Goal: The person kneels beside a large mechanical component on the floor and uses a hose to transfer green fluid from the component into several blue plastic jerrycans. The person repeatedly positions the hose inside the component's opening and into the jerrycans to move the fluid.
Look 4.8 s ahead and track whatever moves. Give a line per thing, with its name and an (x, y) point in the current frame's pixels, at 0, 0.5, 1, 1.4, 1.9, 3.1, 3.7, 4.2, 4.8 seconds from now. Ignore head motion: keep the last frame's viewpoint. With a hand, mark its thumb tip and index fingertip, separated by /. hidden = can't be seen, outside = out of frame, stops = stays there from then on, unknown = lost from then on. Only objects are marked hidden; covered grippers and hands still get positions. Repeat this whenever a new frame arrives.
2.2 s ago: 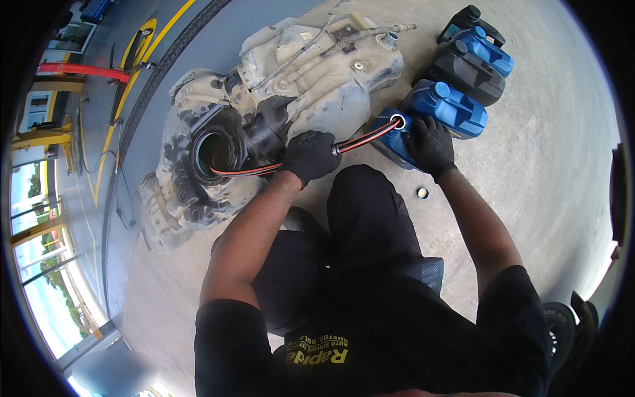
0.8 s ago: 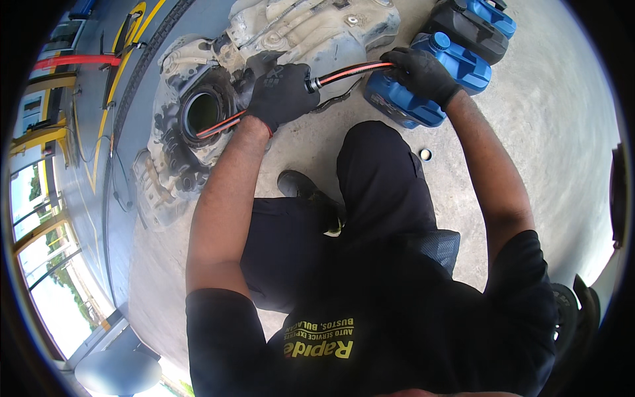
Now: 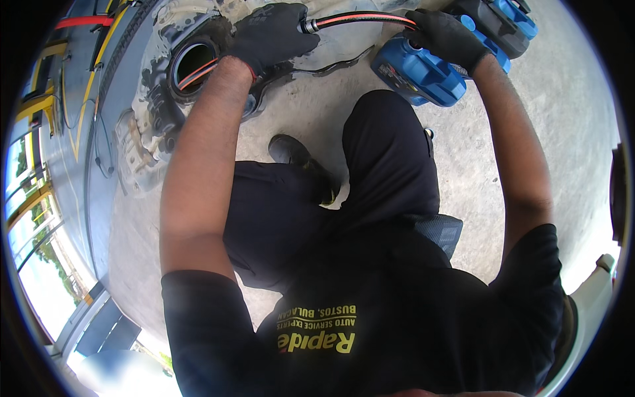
black and orange siphon hose with primer bulb: (288, 31) (299, 44) (318, 45) (297, 41) (301, 41) (322, 51) (319, 52) (318, 54) (317, 60)
left hand: (313, 39)/(301, 20) (314, 43)/(305, 35) (324, 49)/(317, 41) (314, 37)/(301, 20) (316, 37)/(305, 29) (329, 60)/(321, 51) (332, 59)/(319, 43) (328, 59)/(318, 47) (332, 62)/(321, 53)
right hand: (411, 35)/(406, 20) (411, 37)/(409, 27) (416, 40)/(415, 32) (415, 34)/(416, 27) (412, 41)/(411, 30) (410, 46)/(408, 36) stops

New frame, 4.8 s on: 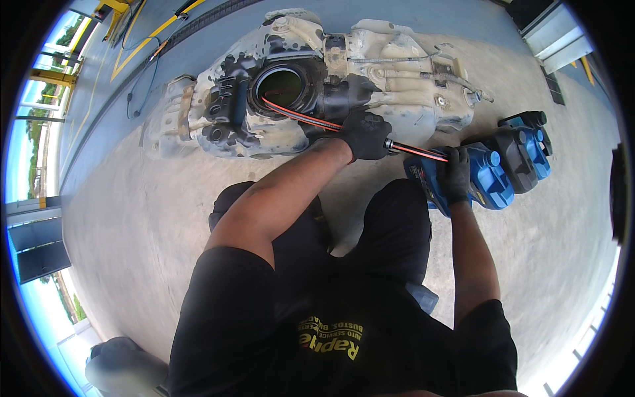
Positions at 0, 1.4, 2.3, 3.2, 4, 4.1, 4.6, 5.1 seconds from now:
black and orange siphon hose with primer bulb: (373, 139) (367, 139) (361, 143) (352, 142) (351, 134) (355, 136) stops
left hand: (384, 148)/(379, 136) (381, 148)/(378, 130) (373, 149)/(366, 141) (364, 148)/(357, 138) (366, 144)/(362, 127) (370, 144)/(365, 128) (368, 148)/(359, 141) (373, 148)/(366, 136)

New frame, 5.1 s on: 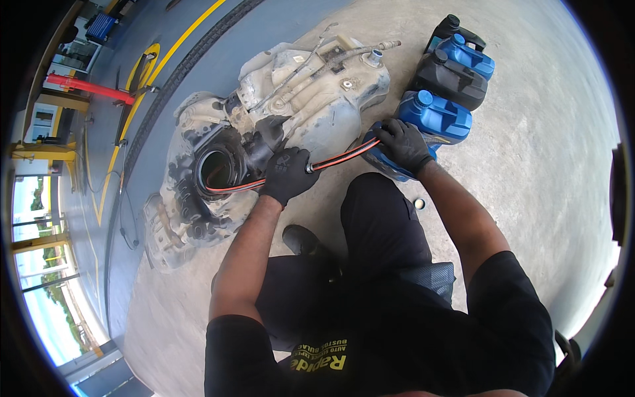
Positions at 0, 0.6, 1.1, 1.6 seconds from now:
black and orange siphon hose with primer bulb: (297, 173) (294, 177) (287, 182) (298, 192)
left hand: (314, 169)/(303, 164) (311, 176)/(302, 168) (370, 154)/(358, 154) (369, 180)/(358, 179)
right hand: (382, 147)/(376, 133) (402, 157)/(408, 149) stops

